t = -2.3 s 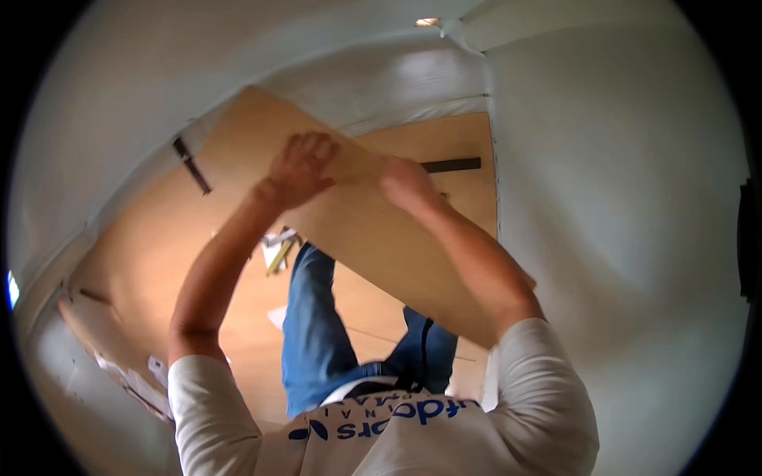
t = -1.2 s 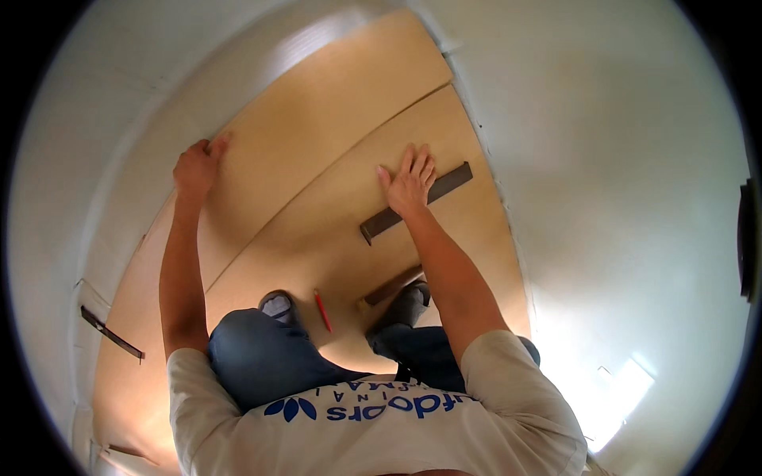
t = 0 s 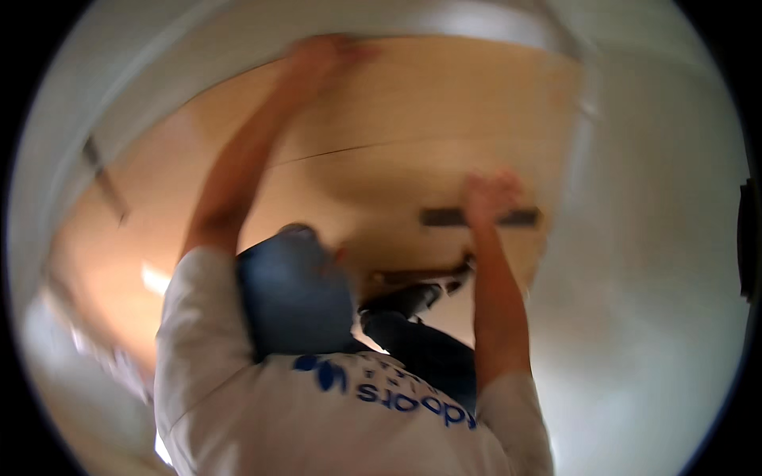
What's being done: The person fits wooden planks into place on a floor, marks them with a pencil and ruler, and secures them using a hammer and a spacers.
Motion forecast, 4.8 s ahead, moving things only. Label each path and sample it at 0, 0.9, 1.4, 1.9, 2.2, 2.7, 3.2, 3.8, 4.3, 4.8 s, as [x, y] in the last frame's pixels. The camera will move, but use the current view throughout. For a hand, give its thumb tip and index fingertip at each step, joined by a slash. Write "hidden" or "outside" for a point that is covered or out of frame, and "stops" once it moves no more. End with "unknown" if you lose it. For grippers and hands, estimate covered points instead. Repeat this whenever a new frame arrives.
light wooden floor plank: [381, 93] [432, 102] [411, 103] [425, 97] [418, 97] [411, 89] [422, 90] [425, 90] [414, 90] [464, 90]
left hand: [377, 56]/[346, 58] [415, 64]/[394, 69] [404, 58]/[382, 63] [391, 64]/[374, 54] [387, 98]/[382, 53] [378, 107]/[381, 54] [384, 108]/[383, 55] [382, 103]/[383, 53] [386, 101]/[382, 48] [400, 91]/[395, 48]
right hand: [470, 174]/[508, 171] [508, 185]/[542, 184] [497, 192]/[531, 190] [489, 189]/[526, 187] [486, 186]/[523, 185] [490, 134]/[519, 105] [509, 94]/[527, 67] [505, 92]/[525, 64] [504, 88]/[522, 53] [521, 81]/[530, 48]

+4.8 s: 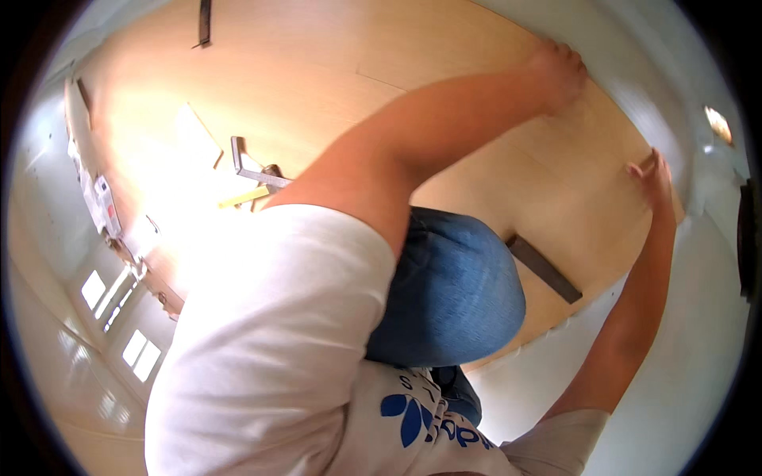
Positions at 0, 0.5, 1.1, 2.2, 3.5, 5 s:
light wooden floor plank: [562, 129] [528, 114] [508, 80] [469, 72] [531, 109] [531, 109]
wide dark metal pull bar: [544, 269] [544, 269] [544, 269] [544, 269] [542, 267] [595, 156]
white rectangular spacer block: [200, 137] [200, 137] [200, 137] [200, 137] [193, 142] [589, 43]
left hand: [540, 98]/[559, 62] [547, 87]/[558, 60] [507, 29]/[505, 23] [432, 14]/outside [201, 124]/[215, 132] [556, 46]/[576, 13]
right hand: [624, 157]/[645, 137] [580, 129]/[615, 101] [579, 126]/[616, 100] [524, 271]/[538, 276] [550, 254]/[539, 262] [565, 161]/[607, 162]

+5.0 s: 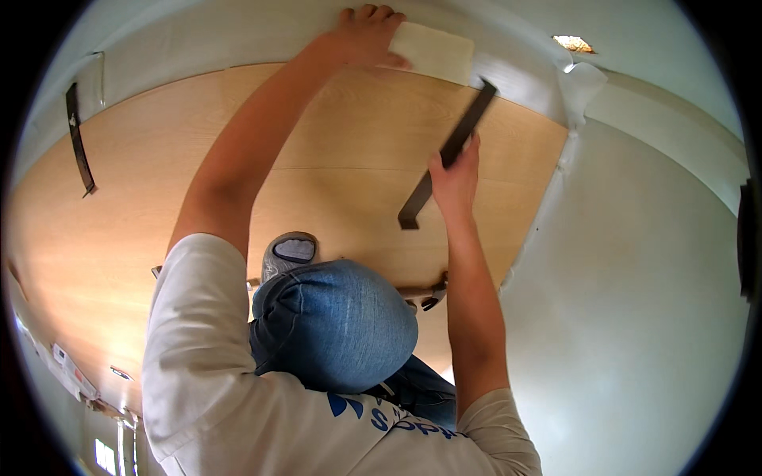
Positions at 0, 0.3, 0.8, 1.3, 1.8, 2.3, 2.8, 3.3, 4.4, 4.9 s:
wide dark metal pull bar: [450, 152] [428, 99] [425, 106] [430, 108] [426, 103] [425, 104] [425, 99] [423, 107] [424, 110] [417, 106]
claw hammer with dark brown handle: [419, 293] [419, 293] [445, 285] [461, 264] [441, 173] [447, 168] [442, 166] [480, 137] [471, 164] [442, 262]
white rectangular spacer block: [417, 49] [422, 51] [432, 54] [433, 57] [428, 58] [430, 58] [432, 53] [428, 56] [437, 59] [409, 48]
left hand: [393, 58]/[404, 17] [414, 46]/[408, 16] [444, 45]/[442, 19] [438, 49]/[435, 23] [438, 45]/[434, 18] [437, 48]/[437, 23] [437, 50]/[437, 24] [436, 47]/[436, 23] [432, 50]/[433, 25] [367, 110]/[378, 86]
right hand: [437, 155]/[476, 136] [413, 97]/[447, 69] [428, 283]/[424, 286] [447, 263]/[448, 260] [452, 165]/[457, 154] [457, 165]/[458, 149] [446, 168]/[449, 153] [473, 126]/[481, 122] [463, 168]/[466, 153] [442, 244]/[448, 242]

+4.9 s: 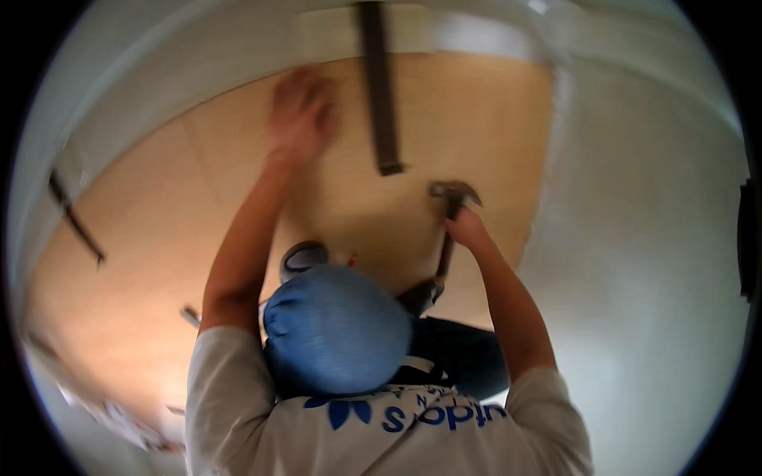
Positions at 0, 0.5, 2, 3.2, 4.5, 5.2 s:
wide dark metal pull bar: [379, 86] [367, 81] [490, 98] stops
claw hammer with dark brown handle: [450, 232] [473, 205] [444, 234] [488, 194] [508, 140] [506, 139]
left hand: [329, 106]/[331, 79] [317, 103]/[323, 77] [298, 137]/[307, 106] unknown
right hand: [447, 214]/[452, 210] [358, 83]/[389, 43] [424, 230]/[442, 220] [452, 164]/[447, 160] [478, 127]/[476, 130] [478, 126]/[475, 126]

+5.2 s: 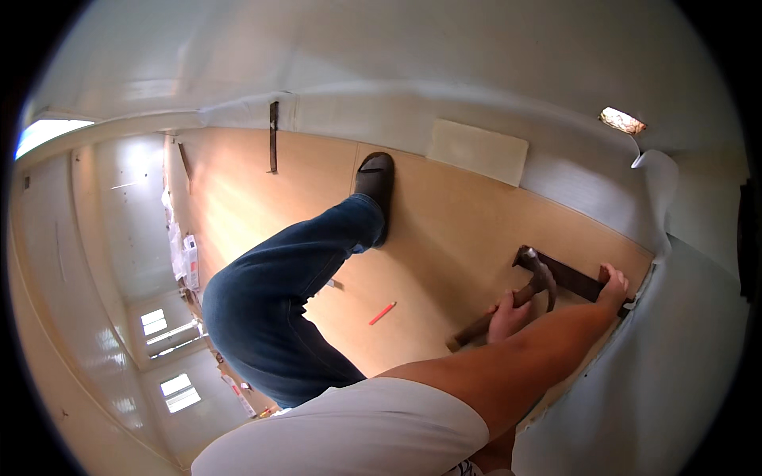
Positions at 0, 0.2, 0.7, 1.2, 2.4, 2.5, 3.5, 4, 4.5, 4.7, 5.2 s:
wide dark metal pull bar: [574, 280] [576, 281] [578, 279] [569, 280] [553, 286] [553, 286] [560, 303] stops
claw hammer with dark brown handle: [506, 307] [525, 314] [506, 315] [507, 310] [502, 284] [507, 284] [497, 311] [503, 315] [522, 306] [510, 299] [488, 305]
white rectangular spacer block: [477, 151] [477, 151] [477, 151] [477, 151] [477, 151] [477, 151] [469, 151] [479, 204] [417, 270] stops
red pencil: [382, 313] [382, 313] [382, 313] [382, 313] hidden hidden hidden hidden hidden [374, 327] [394, 281]
left hand: [614, 292]/[613, 278] [616, 293]/[617, 278] [620, 297]/[620, 284] [612, 292]/[610, 282] [582, 308]/[593, 285] [583, 309]/[594, 286] [467, 174]/[475, 127] [462, 221]/[460, 205] [404, 303]/[393, 291] [391, 299]/[390, 295] [411, 267]/[420, 254]
right hand: [516, 291]/[518, 291] [530, 294]/[530, 293] [526, 299]/[527, 300] [515, 293]/[516, 295] [474, 298]/[478, 300] [475, 298]/[478, 300] [498, 293]/[501, 298] [509, 290]/[512, 294] [527, 283]/[541, 286] [513, 277]/[522, 278] [452, 286]/[462, 268]

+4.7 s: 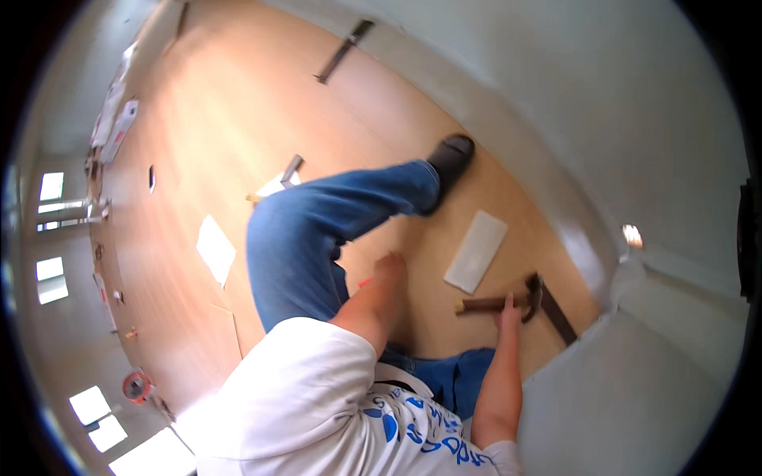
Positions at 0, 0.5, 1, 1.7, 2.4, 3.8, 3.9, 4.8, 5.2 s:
red pencil: [366, 282] [477, 269] [557, 290] hidden hidden hidden hidden hidden [316, 176]
left hand: [399, 263]/[394, 258] [507, 252]/[513, 246] [198, 266]/[201, 254] [236, 340]/[242, 327] [227, 366]/[224, 358] [202, 335]/[200, 333] [196, 333]/[191, 328] [176, 263]/[172, 256] [117, 225]/[119, 218]
right hand: [513, 290]/[509, 294] [504, 278]/[513, 268] [569, 258]/[568, 255] [507, 306]/[528, 298] [474, 207]/[481, 203] [387, 233]/[354, 219] [390, 229]/[357, 214] [352, 199]/[356, 188] [320, 200]/[326, 180]

